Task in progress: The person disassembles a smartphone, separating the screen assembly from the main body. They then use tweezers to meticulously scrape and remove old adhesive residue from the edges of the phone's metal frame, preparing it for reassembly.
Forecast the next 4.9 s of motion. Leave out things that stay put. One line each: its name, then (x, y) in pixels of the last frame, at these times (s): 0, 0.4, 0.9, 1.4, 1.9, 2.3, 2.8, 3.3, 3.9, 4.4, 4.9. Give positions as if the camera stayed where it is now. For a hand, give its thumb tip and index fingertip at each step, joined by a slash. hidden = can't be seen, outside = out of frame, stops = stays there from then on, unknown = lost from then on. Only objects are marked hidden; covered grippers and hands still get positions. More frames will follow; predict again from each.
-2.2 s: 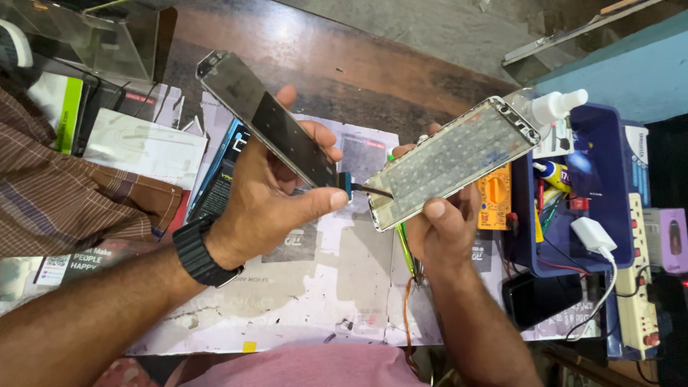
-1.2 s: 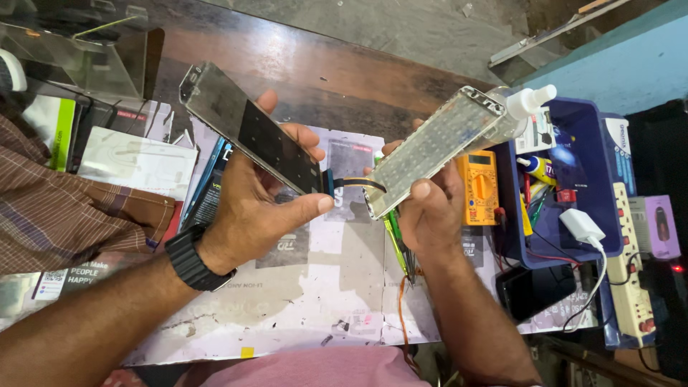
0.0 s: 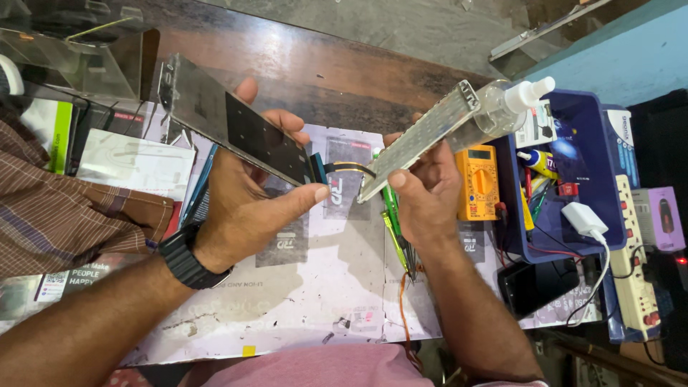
phone screen assembly: (240, 124) (248, 125) (275, 150) (291, 163) (287, 154) (314, 168) (314, 162) (315, 172) (338, 225) stops
phone metal frame with circuit board: (419, 141) (412, 143) (385, 149) (342, 153) (330, 173) (365, 164) (381, 162) (382, 163) (378, 161) (379, 158) (379, 155)
left hand: (323, 194)/(252, 86) (323, 193)/(253, 88) (322, 197)/(288, 119) (325, 203)/(320, 128) (322, 222)/(336, 167) (307, 168)/(337, 160) (306, 163)/(327, 136) (312, 182)/(330, 153) (321, 194)/(330, 137) (330, 225)/(349, 183) (354, 254)/(364, 186)
right hand: (392, 173)/(417, 118) (384, 178)/(411, 121) (369, 193)/(388, 128) (336, 191)/(362, 143) (376, 198)/(368, 174) (405, 205)/(428, 176) (406, 202)/(427, 173) (405, 201)/(426, 172) (399, 199)/(421, 173) (397, 198)/(427, 177) (399, 197)/(423, 172)

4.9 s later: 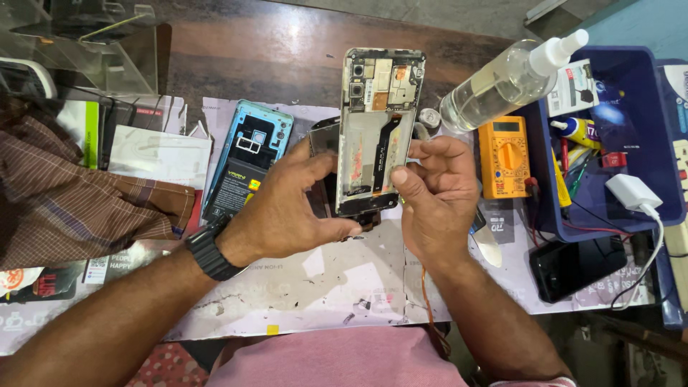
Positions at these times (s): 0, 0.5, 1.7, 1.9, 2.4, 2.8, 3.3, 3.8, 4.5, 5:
phone metal frame with circuit board: (378, 130) (376, 126) (378, 126) (376, 126) (370, 140) (367, 140) (360, 141) (346, 143) (346, 139) (345, 137)
left hand: (355, 235)/(362, 164) (355, 202)/(365, 173) (332, 191)/(346, 169) (319, 193)/(344, 168) (331, 184)/(339, 179) (325, 194)/(329, 191) (326, 174)/(335, 163) (321, 169)/(320, 181) (329, 173)/(331, 176) (329, 170)/(332, 174)
right hand: (402, 174)/(427, 146) (397, 174)/(421, 147) (392, 174)/(396, 156) (391, 173)/(391, 153) (384, 181)/(385, 162) (381, 177)/(382, 154) (374, 179)/(377, 158) (374, 182)/(375, 165) (346, 195)/(348, 180) (347, 188)/(345, 181)

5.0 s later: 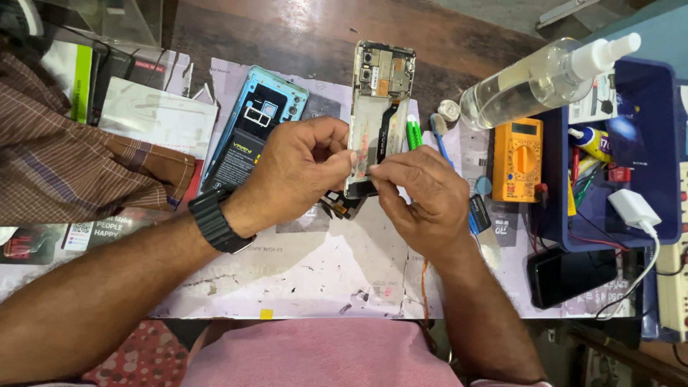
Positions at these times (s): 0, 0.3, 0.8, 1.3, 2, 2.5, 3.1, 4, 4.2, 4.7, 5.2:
left hand: (357, 154)/(359, 159) (356, 154)/(355, 159) (356, 157)/(353, 162) (360, 152)/(350, 163) (356, 161)/(355, 163) (357, 169)/(358, 155) (354, 160)/(353, 160) (359, 168)/(360, 161) (360, 169)/(358, 164) (361, 160)/(363, 159) (352, 149)/(364, 130)
right hand: (375, 176)/(378, 168) (379, 175)/(383, 170) (382, 178)/(383, 166) (378, 174)/(381, 165) (380, 179)/(382, 169) (378, 177)/(386, 168) (391, 168)/(399, 160) (389, 170)/(415, 118) (387, 172)/(413, 121) (416, 163)/(410, 134) (408, 165)/(401, 137)

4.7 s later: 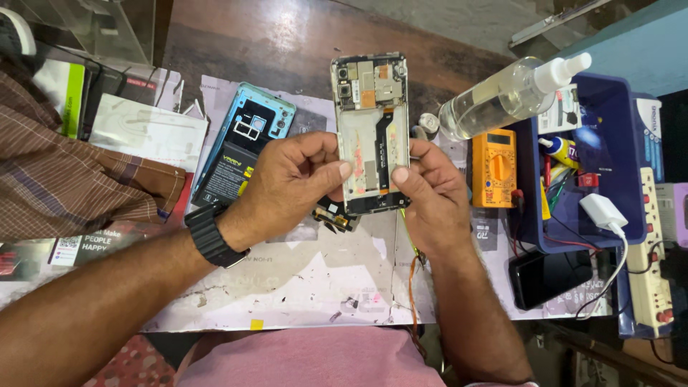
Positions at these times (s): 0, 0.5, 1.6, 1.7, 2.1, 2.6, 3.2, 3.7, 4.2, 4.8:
phone screen assembly: (338, 209) (338, 209) (338, 209) (338, 209) (338, 209) (338, 209) (350, 185) (350, 189) (351, 188) (401, 190)
phone metal frame with circuit board: (373, 133) (366, 141) (348, 141) (343, 138) (343, 144) (322, 124) (299, 151) (252, 162) (276, 174) (331, 239)
left hand: (349, 170)/(351, 169) (341, 160)/(351, 143) (358, 173)/(328, 127) (362, 186)/(325, 129) (359, 192)/(322, 124) (332, 165)/(309, 83) (325, 157)/(302, 85) (311, 143)/(270, 71) (311, 144)/(281, 82) (343, 190)/(307, 103)
right hand: (400, 171)/(393, 146) (393, 174)/(385, 149) (357, 194)/(355, 156) (356, 191)/(351, 157) (349, 205)/(345, 172) (389, 178)/(396, 153) (326, 209)/(370, 161) (332, 209)/(372, 144) (342, 215)/(372, 135) (402, 205)/(398, 179)

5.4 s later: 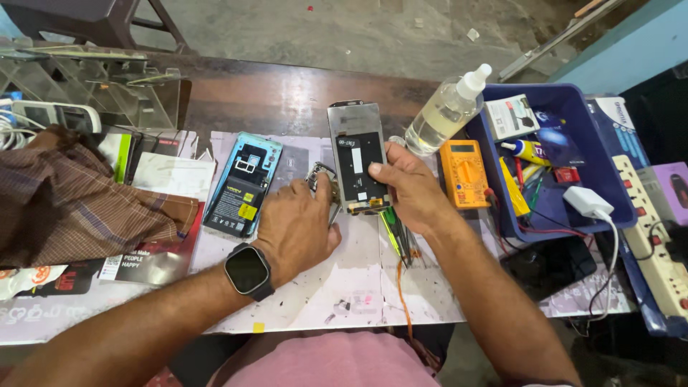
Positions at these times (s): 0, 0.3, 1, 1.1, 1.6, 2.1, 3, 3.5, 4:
phone screen assembly: (359, 157) (353, 149) (341, 140) (337, 140) (315, 141) (288, 125) (312, 149) (312, 141) (328, 138)
phone metal frame with circuit board: (324, 193) (290, 198) stops
left hand: (334, 227)/(317, 172) (337, 223)/(310, 178) (322, 163)/(326, 146) (321, 163)/(325, 144) (338, 165)/(314, 151) (271, 134)/(312, 121) (307, 156)/(316, 151) (317, 159)/(324, 147) (311, 150)/(312, 142)
right hand: (372, 167)/(363, 154) (367, 160)/(358, 149) (360, 155)/(347, 140) (359, 155)/(347, 139) (344, 162)/(329, 141) (336, 181)/(330, 167) (340, 186)/(338, 173) (301, 204)/(331, 135) (380, 156)/(323, 159)

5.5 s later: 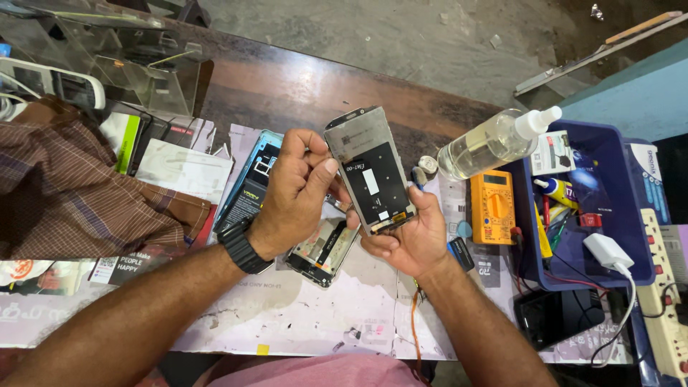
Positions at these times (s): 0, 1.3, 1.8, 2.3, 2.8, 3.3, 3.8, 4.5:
left hand: (333, 163)/(325, 152) (336, 164)/(332, 126) (332, 162)/(325, 125) stops

